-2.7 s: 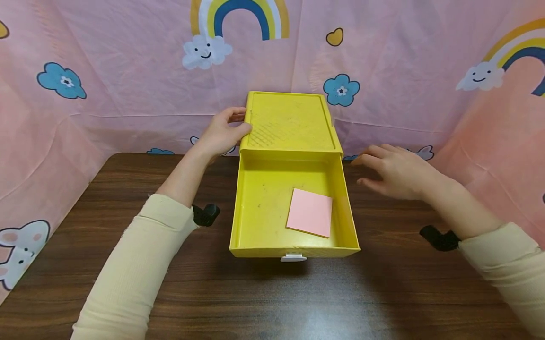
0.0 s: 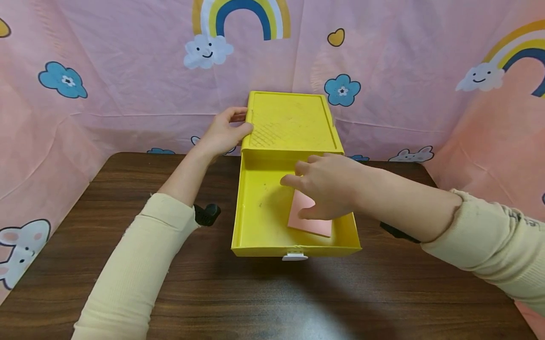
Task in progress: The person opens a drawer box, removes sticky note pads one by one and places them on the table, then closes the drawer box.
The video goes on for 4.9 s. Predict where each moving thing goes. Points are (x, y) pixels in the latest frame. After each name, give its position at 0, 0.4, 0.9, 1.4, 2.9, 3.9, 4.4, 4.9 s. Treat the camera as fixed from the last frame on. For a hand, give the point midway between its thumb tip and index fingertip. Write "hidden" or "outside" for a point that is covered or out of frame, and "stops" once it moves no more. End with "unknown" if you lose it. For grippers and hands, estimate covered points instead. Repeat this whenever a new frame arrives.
pink sticky note pad: (310, 213) (310, 213) (310, 213) (309, 211) (310, 202) (314, 189) (323, 186) (334, 182)
right hand: (284, 200) (284, 208) (290, 212) (292, 213) (292, 206) (298, 194) (307, 191) (318, 190)

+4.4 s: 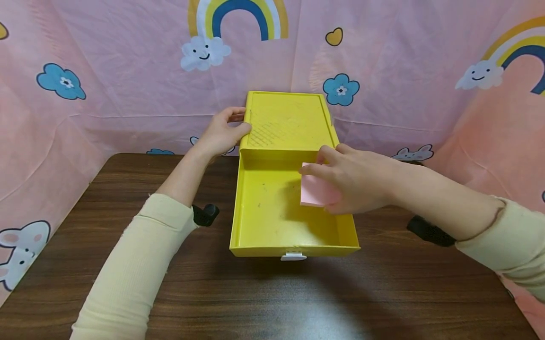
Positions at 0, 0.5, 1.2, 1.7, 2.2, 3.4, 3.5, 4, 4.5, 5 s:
pink sticky note pad: (321, 186) (333, 183) (354, 177) (369, 174) (375, 174) (369, 196) (369, 198) (368, 205) (367, 209) (367, 212)
right hand: (305, 192) (317, 190) (336, 184) (352, 179) (358, 178) (352, 197) (352, 199) (353, 205) (353, 209) (353, 212)

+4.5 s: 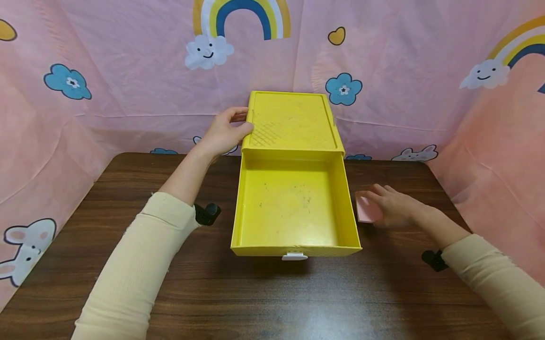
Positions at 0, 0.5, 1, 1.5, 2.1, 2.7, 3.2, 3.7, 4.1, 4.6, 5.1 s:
right hand: (355, 209) (356, 212) (356, 216) (354, 216) (353, 216) (351, 215) (351, 214) (349, 202) (350, 191) (354, 181) (354, 177)

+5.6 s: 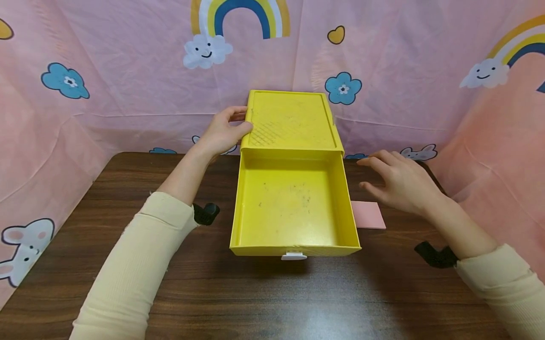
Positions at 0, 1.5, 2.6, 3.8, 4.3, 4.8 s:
right hand: (351, 175) (320, 198) (292, 254) (285, 257) (283, 255) (284, 252)

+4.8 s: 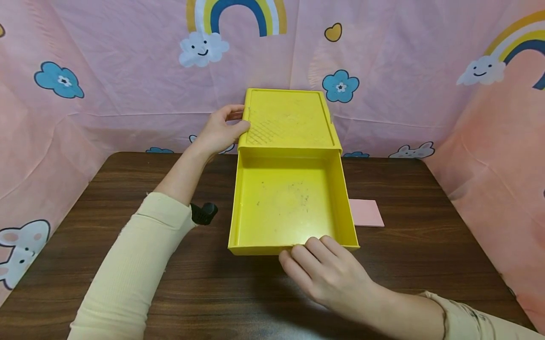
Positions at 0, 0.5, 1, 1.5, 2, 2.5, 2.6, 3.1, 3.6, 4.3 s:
yellow drawer with white handle: (292, 202) (293, 200) (291, 194) (292, 189) (291, 183) (291, 177) (290, 176) (290, 171) (290, 166) (289, 161)
right hand: (282, 251) (283, 248) (284, 235) (285, 223) (279, 208) (280, 190) (280, 188) (279, 178) (278, 169) (277, 159)

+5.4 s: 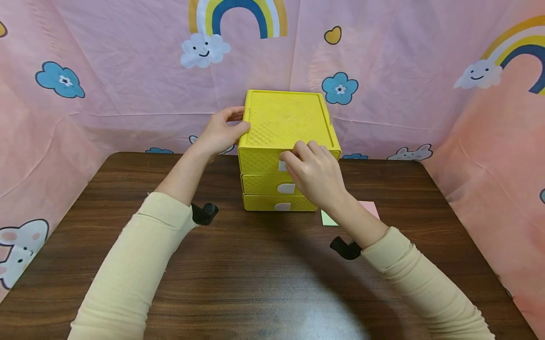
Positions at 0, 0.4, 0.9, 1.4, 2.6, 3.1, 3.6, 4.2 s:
right hand: (278, 157) (277, 161) (278, 170) (281, 178) (279, 188) stops

